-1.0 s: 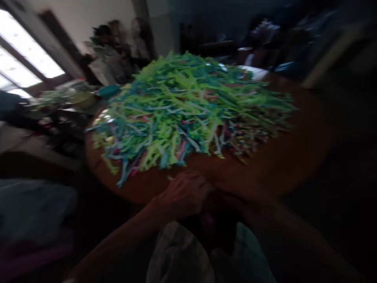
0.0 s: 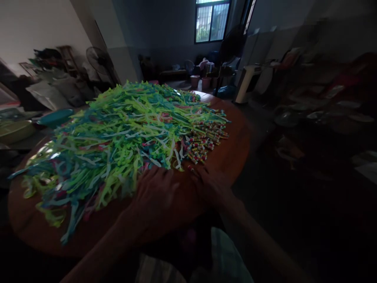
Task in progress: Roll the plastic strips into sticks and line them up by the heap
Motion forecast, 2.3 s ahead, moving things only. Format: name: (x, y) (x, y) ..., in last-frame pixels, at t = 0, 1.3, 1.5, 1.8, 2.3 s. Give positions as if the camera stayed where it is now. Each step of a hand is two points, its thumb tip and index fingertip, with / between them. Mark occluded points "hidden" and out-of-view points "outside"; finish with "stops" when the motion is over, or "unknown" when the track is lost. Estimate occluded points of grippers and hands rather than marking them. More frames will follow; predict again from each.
yellow-green plastic strip: (177, 160) (174, 192) (167, 189) (170, 184) (184, 183)
small colourful stick: (193, 171) (204, 179) (205, 177) (201, 178) (196, 182)
left hand: (180, 179)/(175, 174) (178, 205)/(184, 203) (183, 195)/(183, 196) (179, 185)/(180, 188) (177, 186)/(180, 192)
right hand: (194, 176)/(195, 171) (200, 182)/(195, 179) (202, 179)/(195, 176) (199, 179)/(189, 176) (195, 184)/(185, 181)

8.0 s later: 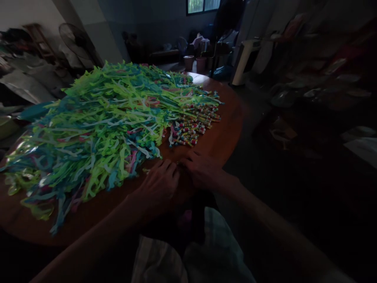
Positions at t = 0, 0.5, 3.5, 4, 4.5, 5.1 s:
yellow-green plastic strip: (158, 169) (171, 164) hidden hidden hidden hidden
pale blue plastic strip: hidden hidden (169, 136) (164, 161) (172, 161) (171, 160)
small colourful stick: hidden hidden (185, 145) (187, 157) (193, 154) (188, 155)
left hand: (175, 176)/(175, 177) (168, 169)/(172, 170) (166, 149)/(170, 149) (152, 180)/(156, 182) (168, 169)/(170, 166) (166, 168)/(172, 167)
right hand: (191, 169)/(183, 165) (187, 161)/(180, 162) (189, 161)/(186, 159) (185, 158)/(182, 159) (187, 155)/(183, 154) (182, 153)/(181, 155)

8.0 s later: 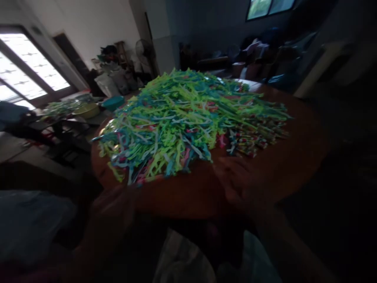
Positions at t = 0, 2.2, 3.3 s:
small colourful stick: hidden (237, 162) (255, 173)
right hand: (215, 170)/(213, 162) (218, 181)/(214, 177) (251, 173)/(242, 167)

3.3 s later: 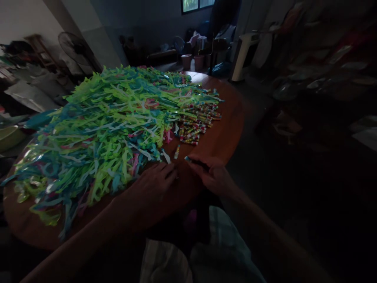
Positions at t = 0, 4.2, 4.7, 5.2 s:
pink plastic strip: hidden hidden (175, 144) (156, 175)
right hand: (190, 164)/(185, 160) (166, 145)/(166, 144) (186, 151)/(185, 156) (172, 178)/(175, 188)

